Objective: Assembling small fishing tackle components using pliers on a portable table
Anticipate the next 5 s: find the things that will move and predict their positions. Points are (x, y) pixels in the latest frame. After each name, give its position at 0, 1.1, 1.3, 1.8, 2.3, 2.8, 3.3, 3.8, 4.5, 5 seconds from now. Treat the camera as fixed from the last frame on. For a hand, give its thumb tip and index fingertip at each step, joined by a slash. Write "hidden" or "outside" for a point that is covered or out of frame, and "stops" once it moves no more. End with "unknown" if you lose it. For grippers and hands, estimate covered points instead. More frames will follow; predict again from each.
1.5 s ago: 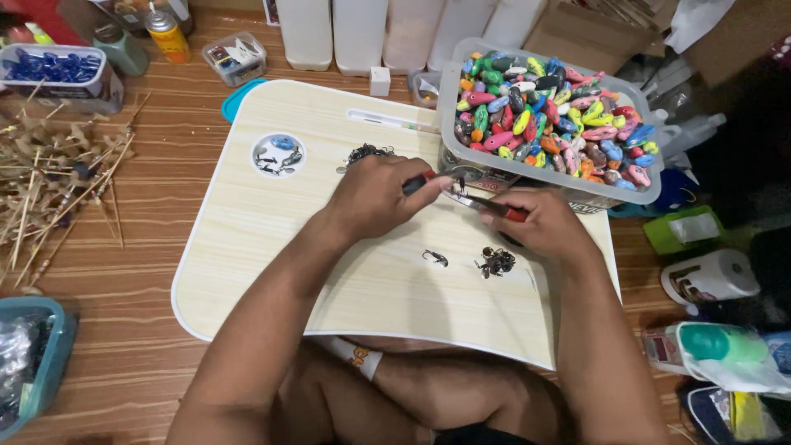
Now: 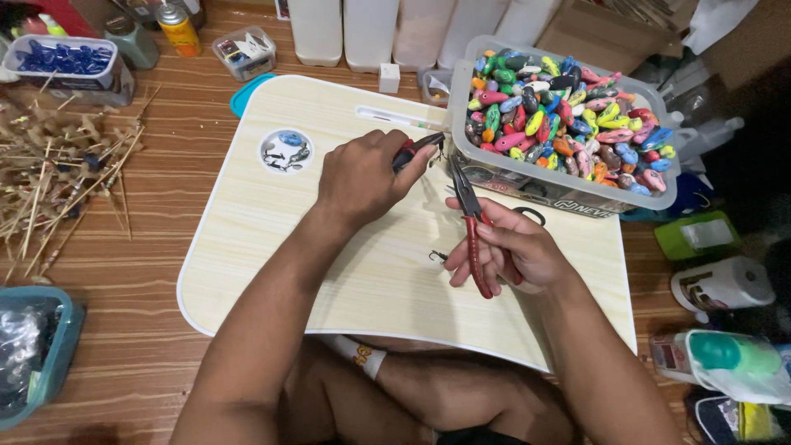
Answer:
pliers with red and dark blue handles: (415, 147) (420, 152) (420, 152) (424, 155) (420, 156) (395, 142) (384, 141) (444, 243) (455, 178) (450, 183)
red-handled long-nose pliers: (471, 208) (472, 206) (472, 206) (473, 208) (474, 208) (490, 196) (506, 188) (530, 182) (515, 228) (524, 222)
small fishing hook with swivel: (442, 155) (447, 158) (448, 158) (451, 163) (448, 161) (421, 146) hidden hidden hidden hidden
small fishing hook with swivel: (439, 256) (439, 256) (439, 256) (439, 256) (439, 256) (439, 256) (439, 256) (439, 256) (476, 205) (491, 194)
left hand: (427, 154)/(401, 151) (433, 159)/(407, 154) (434, 160)/(407, 156) (438, 162)/(413, 159) (433, 160)/(411, 161) (409, 144)/(382, 147) (394, 160)/(374, 151) (435, 259)/(429, 247) (466, 202)/(465, 199) (461, 191)/(456, 196)
right hand: (487, 224)/(455, 202) (488, 222)/(457, 202) (487, 222)/(456, 203) (469, 244)/(453, 215) (479, 242)/(458, 214) (484, 229)/(472, 190) (490, 217)/(489, 190) (503, 207)/(499, 187) (473, 212)/(484, 204) (498, 201)/(500, 207)

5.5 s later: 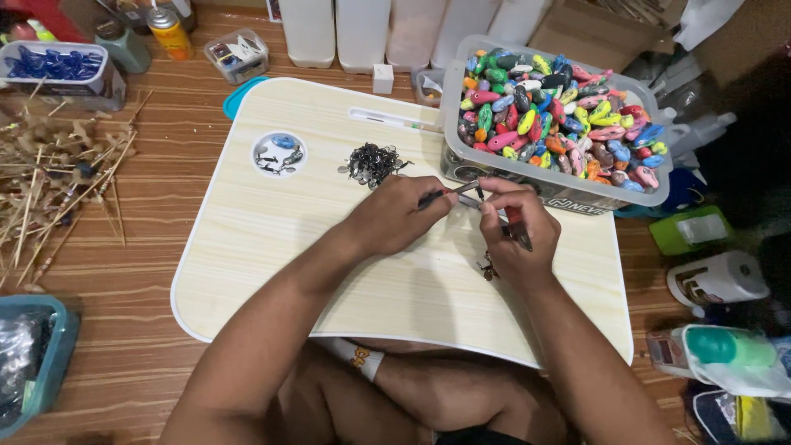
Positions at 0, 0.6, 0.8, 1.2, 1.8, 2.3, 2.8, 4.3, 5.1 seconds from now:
pliers with red and dark blue handles: (445, 194) (444, 192) (430, 181) (394, 145) (410, 164) (417, 163) (420, 162) (411, 181) (412, 185)
red-handled long-nose pliers: (515, 222) (514, 219) (512, 209) (466, 204) (455, 208) (460, 204) (465, 203) (482, 212) (480, 217)
small fishing hook with swivel: (480, 193) (475, 193) (466, 191) (427, 145) (438, 162) (448, 161) (451, 160) (440, 196) (438, 199)
left hand: (455, 202)/(447, 210) (454, 200)/(438, 207) (443, 184)/(423, 194) (408, 147)/(382, 158) (425, 170)/(399, 179) (432, 167)/(406, 177) (436, 167)/(412, 180) (424, 188)/(397, 191) (424, 193)/(397, 194)
right hand: (486, 200)/(492, 208) (481, 200)/(485, 206) (476, 203)/(482, 202) (460, 223)/(460, 170) (455, 230)/(455, 173) (462, 221)/(461, 168) (468, 221)/(466, 167) (494, 233)/(477, 201) (491, 238)/(471, 214)

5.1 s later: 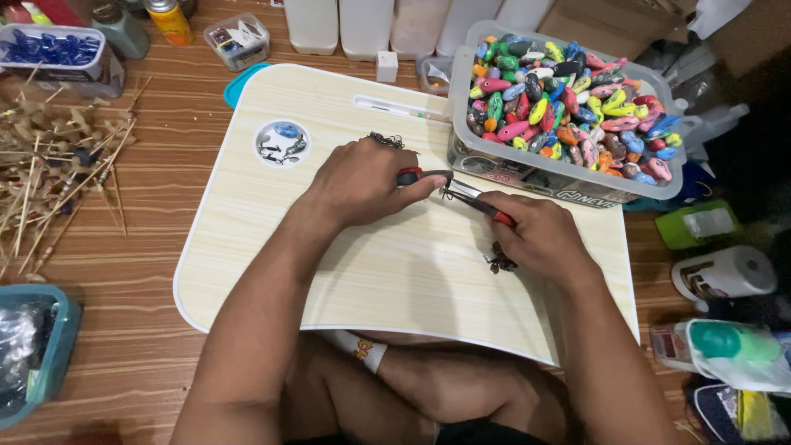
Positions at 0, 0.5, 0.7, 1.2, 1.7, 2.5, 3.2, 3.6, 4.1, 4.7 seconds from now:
pliers with red and dark blue handles: (420, 176) (412, 149) (412, 142) (415, 145) (417, 149) (413, 145) (428, 166) (433, 174) (446, 180) (447, 175)
red-handled long-nose pliers: (488, 209) (497, 197) (484, 196) (471, 204) (472, 204) (482, 204) (507, 191) (513, 195) (539, 173) (534, 183)
small fishing hook with swivel: (446, 190) (440, 159) (442, 147) (445, 151) (447, 157) (447, 148) (462, 175) (469, 183) (488, 196) (478, 197)
left hand: (433, 183)/(405, 184) (427, 155)/(401, 163) (426, 149)/(400, 157) (433, 150)/(403, 156) (433, 153)/(405, 157) (430, 147)/(405, 156) (443, 169)/(415, 177) (449, 186)/(428, 190) (468, 193)/(459, 198) (473, 185)/(464, 195)
right hand: (499, 231)/(479, 206) (493, 224)/(483, 177) (482, 225)/(482, 163) (479, 228)/(471, 168) (479, 227)/(467, 170) (493, 236)/(470, 178) (468, 201)/(476, 192) (478, 199)/(480, 194) (511, 181)/(507, 191) (497, 192)/(492, 199)

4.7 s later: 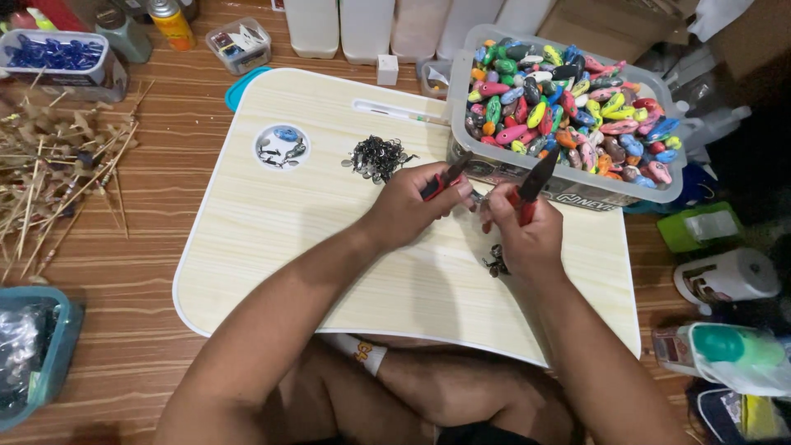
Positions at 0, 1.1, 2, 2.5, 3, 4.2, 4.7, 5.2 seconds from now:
pliers with red and dark blue handles: (445, 179) (366, 128) (349, 120) (429, 188) (432, 186) (450, 207) stops
red-handled long-nose pliers: (531, 187) (544, 179) (498, 241) (508, 214) (529, 189) (516, 192) stops
small bunch of dark hooks and swivels: (497, 261) (497, 261) (492, 261) (476, 231) (467, 230) (475, 221) (477, 230) (477, 230)
left hand: (471, 188)/(461, 199) (369, 136)/(368, 129) (360, 128)/(360, 124) (441, 198)/(442, 190) (438, 201)/(440, 192) (446, 218)/(451, 205) (442, 223)/(446, 204) (431, 225)/(446, 202)
right hand: (494, 195)/(490, 203) (506, 185)/(513, 176) (511, 270)/(505, 256) (492, 239)/(493, 220) (505, 208)/(510, 191) (506, 222)/(507, 213) (505, 220)/(505, 213) (496, 216)/(495, 214)

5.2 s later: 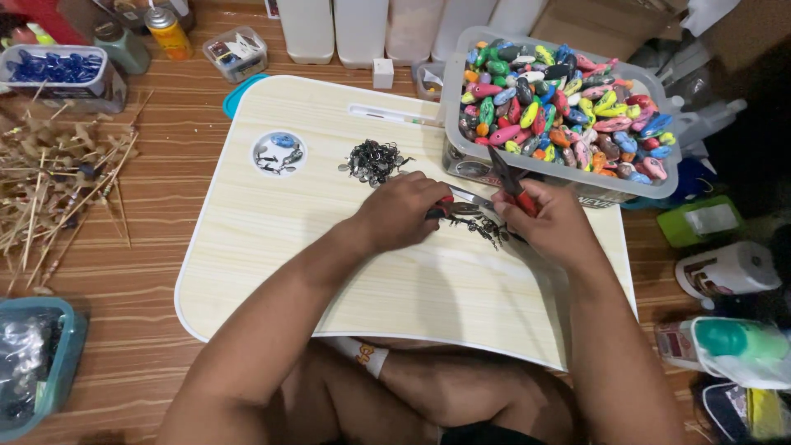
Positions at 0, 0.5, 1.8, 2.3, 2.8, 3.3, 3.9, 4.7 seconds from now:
pliers with red and dark blue handles: (450, 208) (439, 180) (438, 183) (441, 186) (439, 185) (442, 188) stops
red-handled long-nose pliers: (513, 187) (513, 187) (527, 184) (523, 183) (518, 186) (530, 181) (507, 204) (509, 204)
left hand: (435, 222)/(449, 199) (455, 206)/(454, 192) (460, 208)/(456, 191) (462, 213)/(460, 195) (461, 211)/(457, 193) (464, 207)/(462, 197) stops
right hand: (499, 212)/(498, 209) (485, 223)/(486, 208) (496, 210)/(494, 206) (493, 215)/(493, 207) (488, 220)/(490, 211) (497, 209)/(499, 199) (467, 205)/(478, 195) (479, 197)/(484, 197)

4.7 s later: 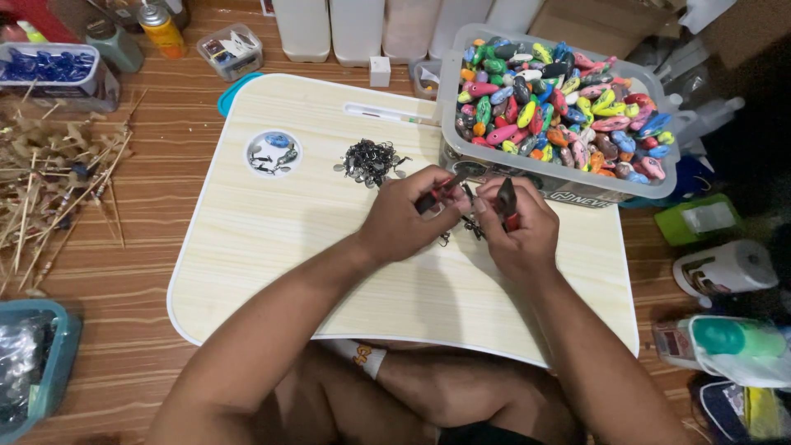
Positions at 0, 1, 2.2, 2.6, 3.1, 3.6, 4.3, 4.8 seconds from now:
pliers with red and dark blue handles: (441, 190) (446, 191) (401, 131) (398, 135) (416, 154) (427, 152) (408, 140) (416, 162)
red-handled long-nose pliers: (507, 204) (524, 205) (480, 179) (464, 198) (457, 200) (470, 197) (463, 212) (497, 197)
small fishing hook with swivel: (470, 194) (481, 189) (431, 136) (431, 140) (445, 154) (458, 153) (437, 147) (445, 172)
left hand: (464, 207)/(459, 194) (455, 196)/(446, 214) (411, 141)/(386, 147) (411, 141)/(385, 153) (429, 160)/(401, 173) (444, 157)/(414, 164) (423, 148)/(393, 149) (428, 172)/(401, 173)
right hand: (476, 197)/(482, 197) (496, 197)/(500, 201) (477, 199)/(474, 162) (464, 221)/(462, 164) (458, 224)/(460, 167) (470, 216)/(473, 163) (468, 251)/(449, 206) (508, 221)/(491, 190)

